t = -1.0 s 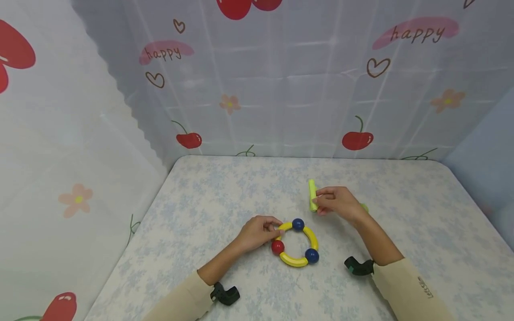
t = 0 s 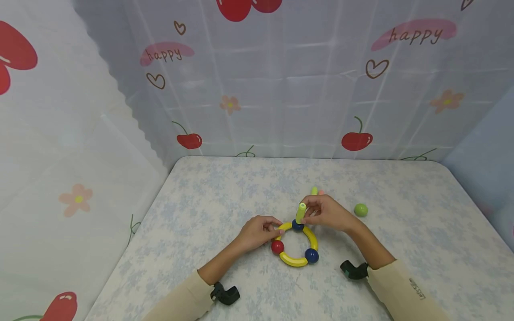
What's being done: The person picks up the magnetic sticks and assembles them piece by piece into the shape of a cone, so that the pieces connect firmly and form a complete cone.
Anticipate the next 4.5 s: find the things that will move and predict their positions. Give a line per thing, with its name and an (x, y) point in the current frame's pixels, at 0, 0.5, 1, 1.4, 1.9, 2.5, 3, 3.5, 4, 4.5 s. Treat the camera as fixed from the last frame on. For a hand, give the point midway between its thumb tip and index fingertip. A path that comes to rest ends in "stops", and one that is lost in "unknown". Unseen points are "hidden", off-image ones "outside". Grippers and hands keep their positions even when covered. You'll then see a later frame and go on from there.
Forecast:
lime green magnetic stick: (300, 213) (301, 214) (305, 215) (312, 221) (318, 234) (315, 246) stops
salmon pink magnetic stick: (322, 193) (322, 193) (322, 193) (322, 193) (322, 193) (322, 193) (322, 193) (322, 204) stops
left hand: (286, 229) (284, 236) (281, 235) (281, 231) (287, 228) (298, 226) (289, 229) stops
right hand: (303, 218) (303, 220) (308, 227) (315, 230) (323, 243) (323, 257) (328, 240) (325, 204) (324, 203) (328, 208)

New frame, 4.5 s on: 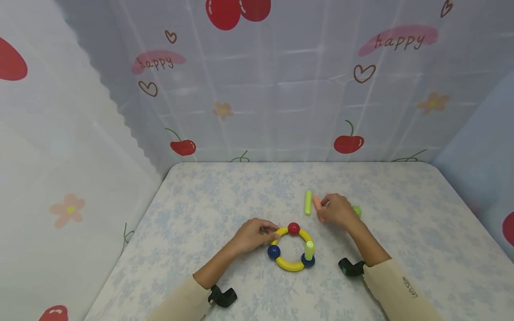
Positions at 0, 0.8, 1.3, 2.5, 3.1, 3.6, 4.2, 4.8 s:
lime green magnetic stick: (309, 251) (309, 251) (309, 251) (309, 251) (306, 252) (300, 255) (282, 252) (271, 240)
salmon pink magnetic stick: (319, 207) (314, 202) (301, 207) (296, 217) (298, 217) (305, 220) (312, 231) (309, 243)
left hand: (282, 233) (283, 233) (283, 233) (281, 239) (279, 241) (278, 237) (282, 230) (289, 225)
right hand: (322, 210) (317, 205) (301, 210) (299, 222) (302, 227) (307, 230) (314, 243) (314, 251)

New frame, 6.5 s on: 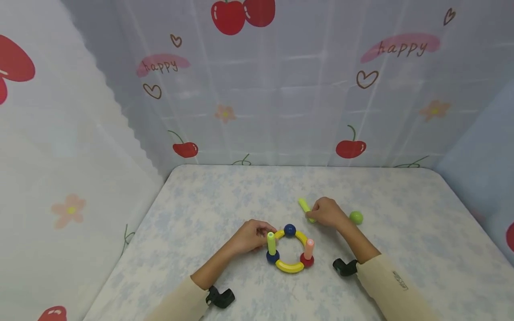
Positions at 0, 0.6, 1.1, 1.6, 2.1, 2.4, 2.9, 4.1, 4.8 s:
lime green magnetic stick: (306, 210) (304, 205) (296, 210) (291, 216) stops
green magnetic ball: (356, 218) (356, 218) (356, 218) (356, 218) (356, 218) (356, 218) (356, 218) (342, 214) (321, 205)
right hand: (312, 218) (308, 214) (299, 218) (294, 224) (305, 218) (326, 208) (352, 206) (341, 214) (322, 205)

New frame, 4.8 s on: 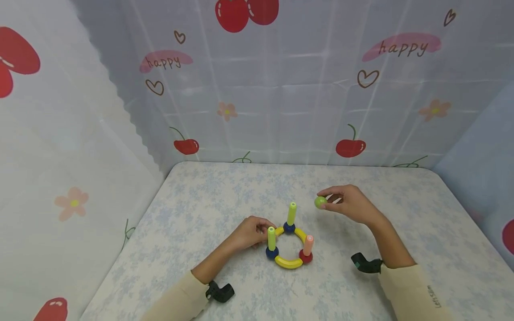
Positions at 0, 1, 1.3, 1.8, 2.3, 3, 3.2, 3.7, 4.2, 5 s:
green magnetic ball: (320, 202) (298, 199) (297, 202) (298, 201) (297, 201) (292, 206) (290, 211) (287, 219) stops
left hand: (277, 233) (277, 233) (278, 233) (277, 233) (267, 227) (278, 240) stops
right hand: (321, 203) (301, 200) (299, 201) (299, 201) (300, 204) (294, 210) (292, 213) (288, 221) (293, 221) (310, 241)

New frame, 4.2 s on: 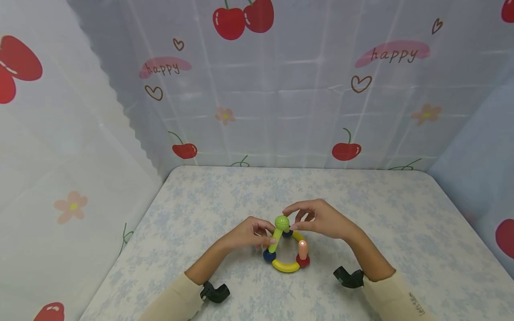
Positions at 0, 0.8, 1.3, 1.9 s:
right hand: (289, 222) (306, 242) (301, 250) (295, 244)

